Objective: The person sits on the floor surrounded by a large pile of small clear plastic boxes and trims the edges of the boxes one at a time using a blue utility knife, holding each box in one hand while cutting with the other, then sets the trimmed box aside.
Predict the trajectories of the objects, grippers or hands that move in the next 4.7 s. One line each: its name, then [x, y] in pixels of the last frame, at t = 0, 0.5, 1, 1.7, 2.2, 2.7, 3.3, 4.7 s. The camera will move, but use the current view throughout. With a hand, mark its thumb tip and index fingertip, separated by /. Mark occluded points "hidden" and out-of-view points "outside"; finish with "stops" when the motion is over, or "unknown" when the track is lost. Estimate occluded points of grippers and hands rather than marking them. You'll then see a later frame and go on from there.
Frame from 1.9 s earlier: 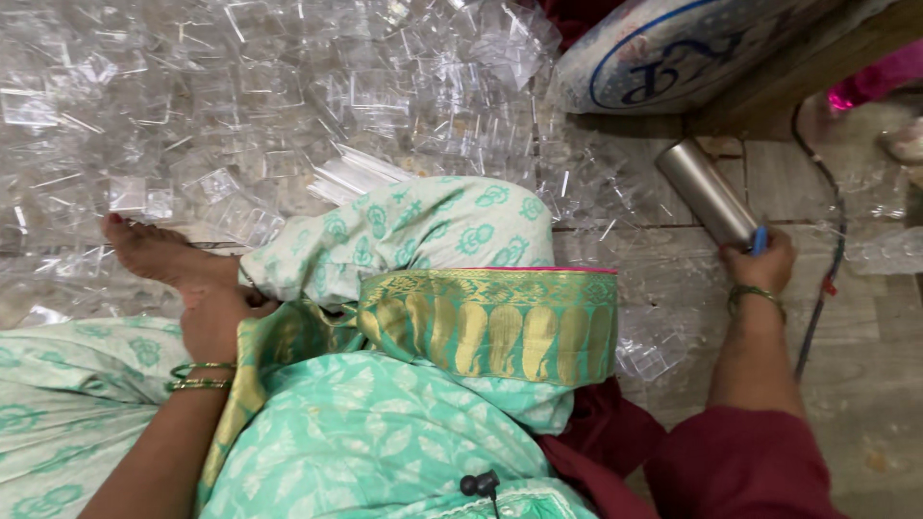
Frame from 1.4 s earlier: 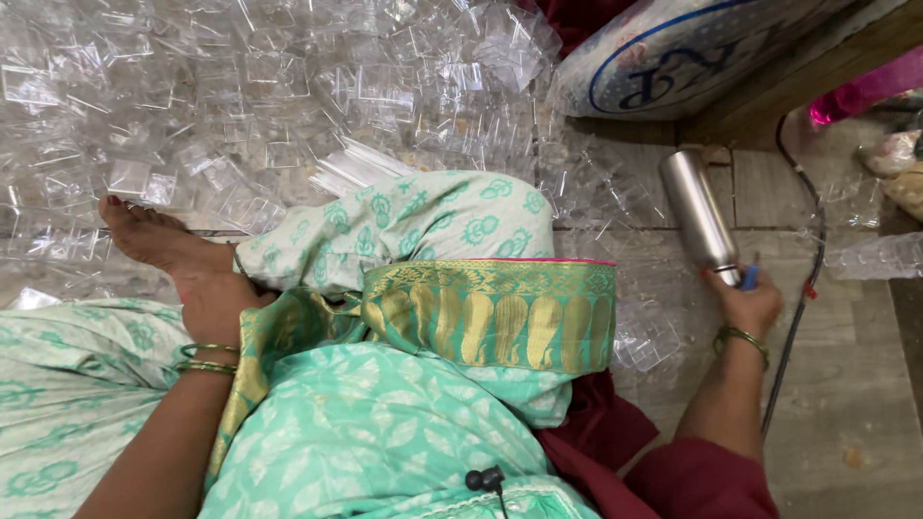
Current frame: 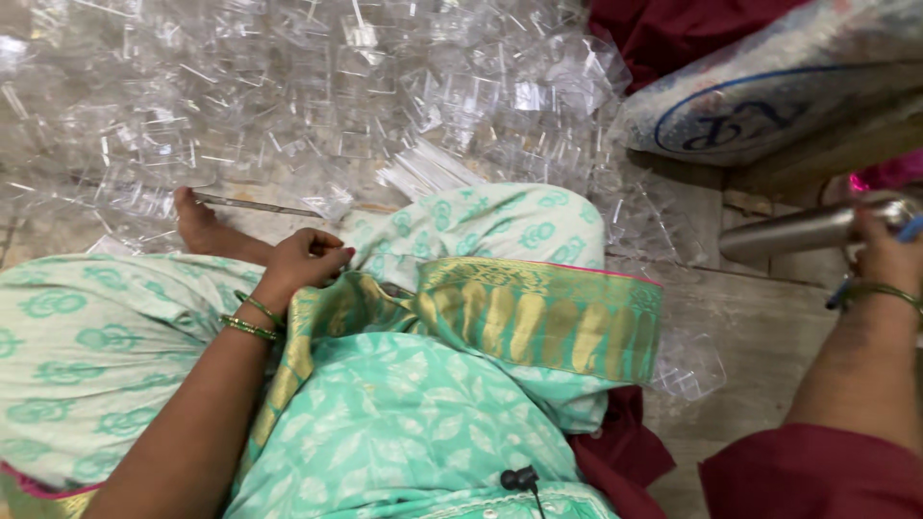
stainless steel bottle: [766, 218] [673, 191] [545, 155] stops
blue utility knife: [768, 170] [621, 114] [481, 60] [325, 58] [295, 92] [300, 130] [308, 125] [336, 69]
small clear plastic box: hidden hidden hidden [264, 132] [229, 111] [207, 103] [218, 107] [205, 95]
left hand: [359, 245]/[346, 241] [265, 110]/[267, 106] [238, 112]/[231, 100] [237, 113]/[287, 111] [243, 149]/[209, 64] [235, 146]/[205, 62] [242, 149]/[216, 70] [144, 73]/[220, 85]

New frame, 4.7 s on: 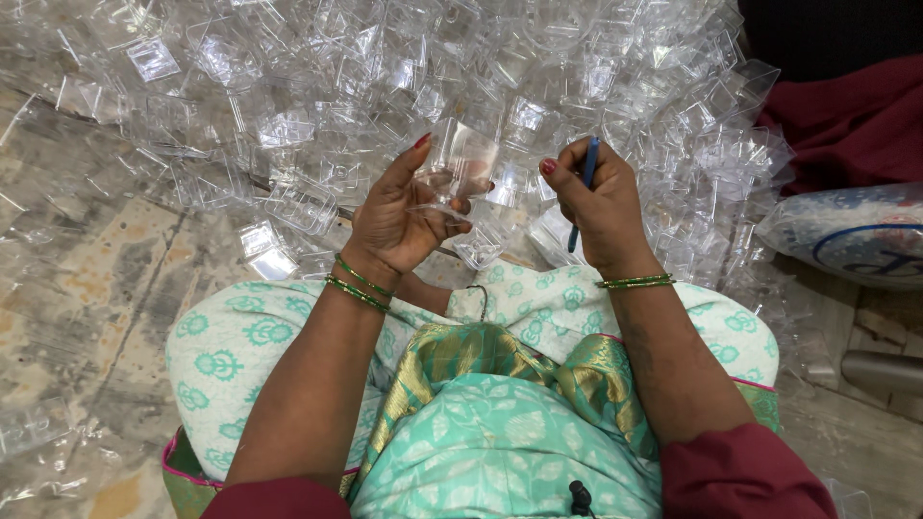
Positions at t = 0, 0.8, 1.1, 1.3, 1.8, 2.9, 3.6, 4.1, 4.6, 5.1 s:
blue utility knife: [588, 170] [550, 190] [556, 185] [553, 183] [558, 186] [537, 194] [538, 194] [529, 196] [512, 219] [522, 194]
small clear plastic box: [457, 170] [477, 217] [485, 206] [474, 196] [491, 185] [474, 196] [463, 192] [463, 205] [458, 187] [459, 179]
left hand: [419, 147]/[465, 158] [456, 174]/[474, 173] [462, 180]/[483, 177] [469, 189]/[477, 169] [489, 226]/[480, 152] [472, 247]/[476, 157] [469, 236]/[446, 154] [472, 247]/[459, 163] [476, 229]/[444, 152] [478, 212]/[451, 138]
right hand: [548, 165]/[562, 170] [513, 201]/[514, 192] [515, 190]/[513, 171] [515, 186]/[510, 166] [502, 220]/[511, 157] [495, 246]/[550, 219] [510, 202]/[541, 214] [486, 252]/[541, 218] [480, 225]/[514, 233] [478, 221]/[530, 220]

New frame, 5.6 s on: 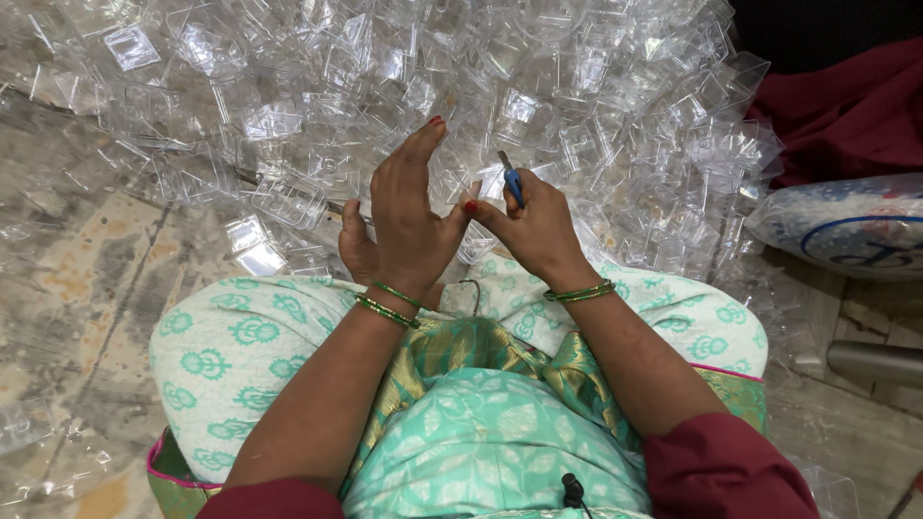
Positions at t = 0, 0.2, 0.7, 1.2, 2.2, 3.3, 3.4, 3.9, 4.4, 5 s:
blue utility knife: [513, 185] [511, 185] [510, 185] [487, 204] [509, 186] [525, 186] [522, 189] [532, 183] [607, 169] [483, 241]
small clear plastic box: [454, 164] [450, 166] [448, 163] [446, 161] [442, 169] [451, 175] [450, 176] [460, 187] [566, 154] hidden
left hand: [476, 188]/[438, 129] [474, 190]/[436, 128] [476, 185]/[436, 125] [463, 189]/[432, 126] [465, 199]/[427, 129] [457, 191]/[454, 140] [456, 196]/[449, 140] [466, 211]/[452, 171] [430, 159]/[405, 147] [428, 182]/[440, 143]
right hand: [466, 210]/[518, 213] [466, 208]/[516, 214] [468, 201]/[514, 213] [465, 198]/[476, 220] [463, 211]/[516, 215] [480, 187]/[483, 183] [478, 189]/[481, 186] [494, 192]/[497, 186] [601, 132]/[600, 129] [472, 259]/[480, 234]

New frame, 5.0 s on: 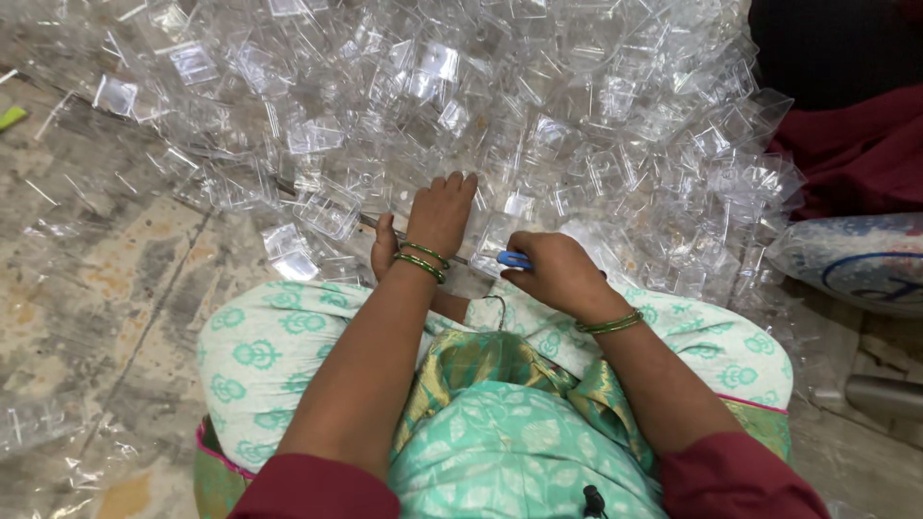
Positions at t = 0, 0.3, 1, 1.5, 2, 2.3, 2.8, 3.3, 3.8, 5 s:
blue utility knife: [515, 259] [579, 205] [599, 171] [563, 186] [570, 196] [543, 197] [524, 226] [532, 208] [515, 231] [524, 213]
small clear plastic box: hidden [476, 181] [407, 107] [509, 158] [509, 186] [482, 202] [481, 205] [482, 209] [475, 203] [475, 211]
left hand: [464, 200]/[478, 164] [488, 196]/[470, 159] [425, 119]/[431, 86] [506, 181]/[477, 170] [526, 234]/[503, 157] [490, 247]/[489, 171] [488, 248]/[489, 177] [482, 252]/[491, 184] [477, 246]/[479, 182] [475, 255]/[483, 189]
right hand: [504, 276]/[512, 253] [544, 222]/[555, 214] [561, 173]/[569, 164] [547, 173]/[539, 146] [560, 170]/[534, 163] [507, 255]/[542, 210] [492, 247]/[534, 240] [489, 256]/[544, 232] [484, 245]/[522, 244] [479, 260]/[536, 240]

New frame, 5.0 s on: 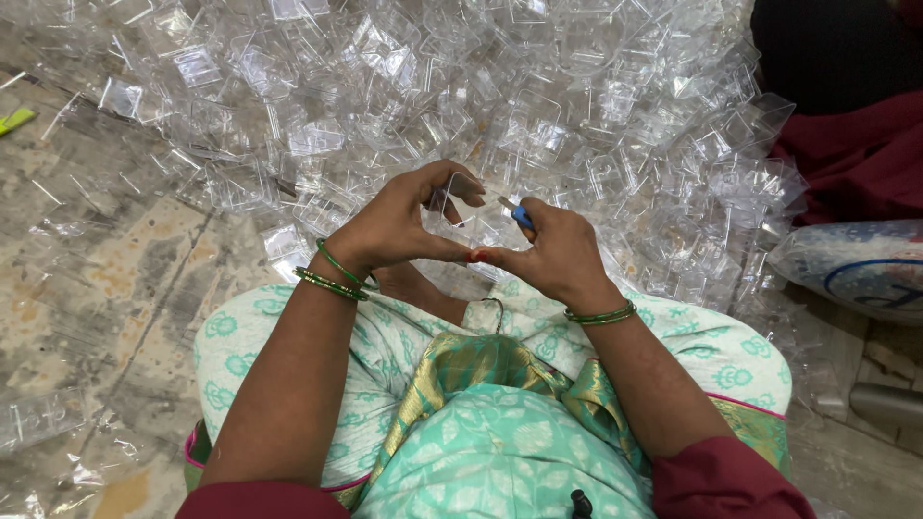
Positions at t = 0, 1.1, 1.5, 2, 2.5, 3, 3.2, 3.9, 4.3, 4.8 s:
blue utility knife: [521, 216] [513, 224] [520, 215] [516, 223] [513, 236] [521, 216] [526, 210] [528, 211] [512, 229] [529, 205]
small clear plastic box: [470, 213] [447, 210] [460, 216] [453, 226] [441, 237] [449, 217] [458, 212] [466, 206] [465, 197] [466, 204]
left hand: [470, 257]/[479, 192] [446, 260]/[456, 176] [473, 265]/[470, 186] [459, 275]/[470, 202] [442, 287]/[463, 214] [461, 262]/[461, 185] [473, 257]/[465, 174] [480, 250]/[470, 167] [479, 238]/[460, 163] [483, 251]/[467, 175]
right hand: [474, 262]/[533, 243] [474, 251]/[521, 242] [473, 268]/[530, 238] [474, 273]/[531, 245] [478, 259]/[524, 249] [475, 261]/[532, 234] [471, 267]/[536, 229] [478, 255]/[538, 228] [479, 239]/[523, 245] [481, 253]/[539, 228]

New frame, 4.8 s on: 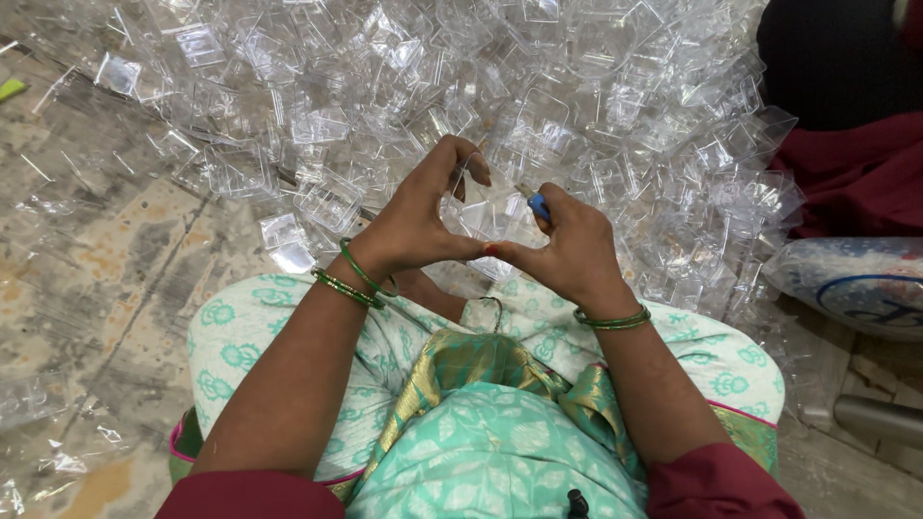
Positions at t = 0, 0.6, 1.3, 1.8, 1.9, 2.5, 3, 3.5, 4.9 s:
blue utility knife: [538, 205] [532, 210] [527, 214] [530, 209] [524, 213] [563, 206] [574, 207] [595, 202] [601, 206]
small clear plastic box: [476, 200] [471, 173] [486, 170] [485, 170] [485, 169] [488, 188] [490, 201] [495, 218] [498, 204]
left hand: [490, 249]/[478, 171] [484, 217]/[462, 134] [505, 200]/[485, 133] [504, 205]/[482, 135] [504, 204]/[482, 135] [500, 211]/[496, 145] [506, 232]/[488, 180] [490, 207]/[498, 207] [495, 209]/[517, 176]
right hand: [487, 251]/[546, 228] [503, 213]/[536, 231] [502, 209]/[526, 233] [504, 206]/[532, 232] [504, 207]/[524, 235] [515, 203]/[517, 196] [524, 212]/[525, 203] [556, 202]/[558, 204] [554, 215]/[554, 208]

